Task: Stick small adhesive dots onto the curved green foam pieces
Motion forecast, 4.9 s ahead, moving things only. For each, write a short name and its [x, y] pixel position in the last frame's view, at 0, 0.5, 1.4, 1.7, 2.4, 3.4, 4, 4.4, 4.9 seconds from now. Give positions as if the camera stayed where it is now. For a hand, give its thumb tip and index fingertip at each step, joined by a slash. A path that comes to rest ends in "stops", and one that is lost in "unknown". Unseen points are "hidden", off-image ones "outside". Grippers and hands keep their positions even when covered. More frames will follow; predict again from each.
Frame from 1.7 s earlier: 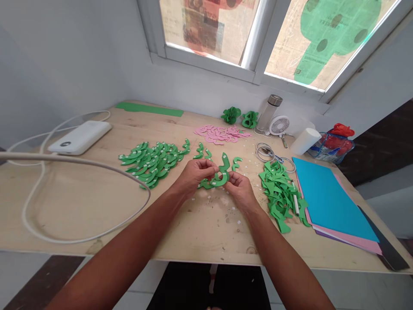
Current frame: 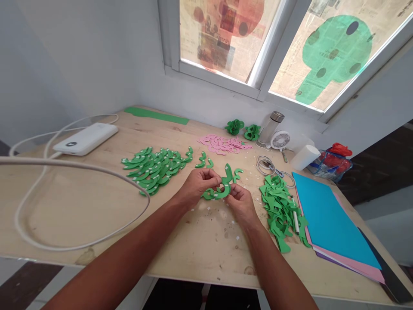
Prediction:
left hand: [223, 181]/[219, 185] [224, 181]/[219, 185] [223, 182]/[219, 184] [223, 182]/[218, 184] [225, 180]/[220, 178] [225, 181]/[225, 176] stops
right hand: [221, 195]/[221, 190] [221, 194]/[221, 190] [220, 196]/[222, 191] [220, 195]/[222, 191] [222, 193]/[221, 187] [222, 193]/[222, 190] [223, 193]/[223, 190] [224, 190]/[228, 183] [229, 190]/[231, 178]

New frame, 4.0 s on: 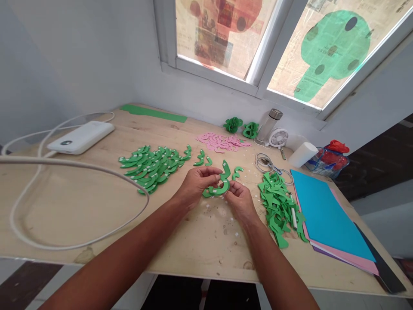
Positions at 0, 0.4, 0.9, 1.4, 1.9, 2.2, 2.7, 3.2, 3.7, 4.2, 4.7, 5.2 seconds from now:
curved green foam piece stack: [225, 177] [225, 177] [225, 175] [225, 176] [224, 177] [227, 180] [230, 184] [230, 186] stops
left hand: [223, 178]/[222, 174] [224, 177]/[221, 173] [224, 176]/[222, 173] [224, 178]/[224, 170] [222, 179]/[223, 172] [225, 182]/[226, 176] [228, 187]/[231, 184] [229, 188]/[232, 185] stops
right hand: [221, 190]/[222, 187] [223, 188]/[227, 181] [227, 188]/[229, 176] [229, 187]/[230, 170] [228, 188]/[227, 171] [234, 185]/[233, 172] [236, 184]/[235, 183] stops

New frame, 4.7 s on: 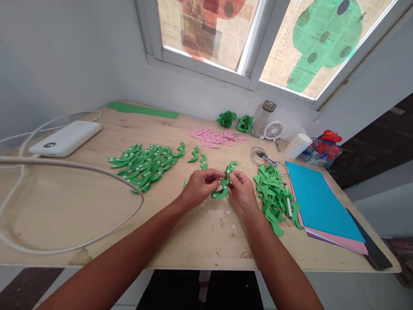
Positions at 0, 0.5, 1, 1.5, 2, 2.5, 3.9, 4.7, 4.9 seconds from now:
left hand: [224, 183]/[227, 179] [224, 184]/[228, 180] [225, 184]/[229, 180] [225, 184]/[228, 181] [223, 184]/[226, 181] [222, 187]/[222, 183] [224, 182]/[218, 180] [223, 180]/[222, 176] [221, 176]/[220, 172]
right hand: [230, 176]/[231, 177] [230, 175]/[232, 176] [231, 176]/[233, 176] [230, 176]/[233, 176] [227, 177]/[231, 168] [229, 178]/[228, 173] [226, 178]/[226, 169] [228, 176]/[226, 170] [225, 178]/[222, 175]

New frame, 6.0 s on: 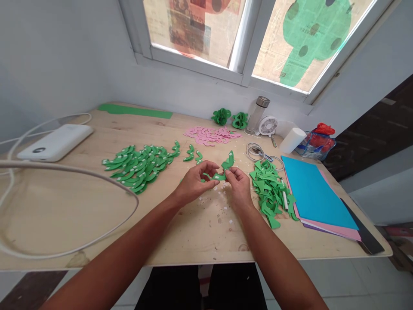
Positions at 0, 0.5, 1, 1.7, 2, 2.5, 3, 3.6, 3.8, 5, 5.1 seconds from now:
curved green foam piece stack: [226, 168] [225, 167] [225, 166] [225, 167] [226, 166] [220, 165] [216, 161] [215, 161] [216, 160] [222, 162] [223, 162]
right hand: [225, 170]/[224, 171] [224, 171]/[225, 171] [225, 171]/[225, 171] [225, 172]/[224, 172] [225, 171]/[225, 171] [227, 169]/[224, 172] [221, 177]/[218, 176] [220, 177]/[217, 177] [220, 178]/[217, 178] [223, 179]/[219, 182] [223, 179]/[220, 182]

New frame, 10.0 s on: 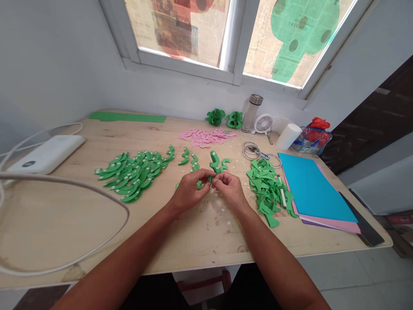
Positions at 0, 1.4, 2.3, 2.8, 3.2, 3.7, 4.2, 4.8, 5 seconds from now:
left hand: [210, 184]/[217, 178] [216, 180]/[215, 176] [214, 180]/[212, 184] [212, 182]/[210, 188] [212, 181]/[214, 175] [215, 184]/[214, 176] [207, 171]/[210, 168] [211, 174]/[208, 179] [210, 175]/[206, 181]
right hand: [213, 180]/[214, 183] [218, 174]/[220, 174] [220, 173]/[220, 175] [221, 175]/[219, 176] [221, 172]/[221, 173] [221, 172]/[222, 174] [215, 175]/[216, 179] [209, 181]/[211, 186] [209, 182]/[212, 188]

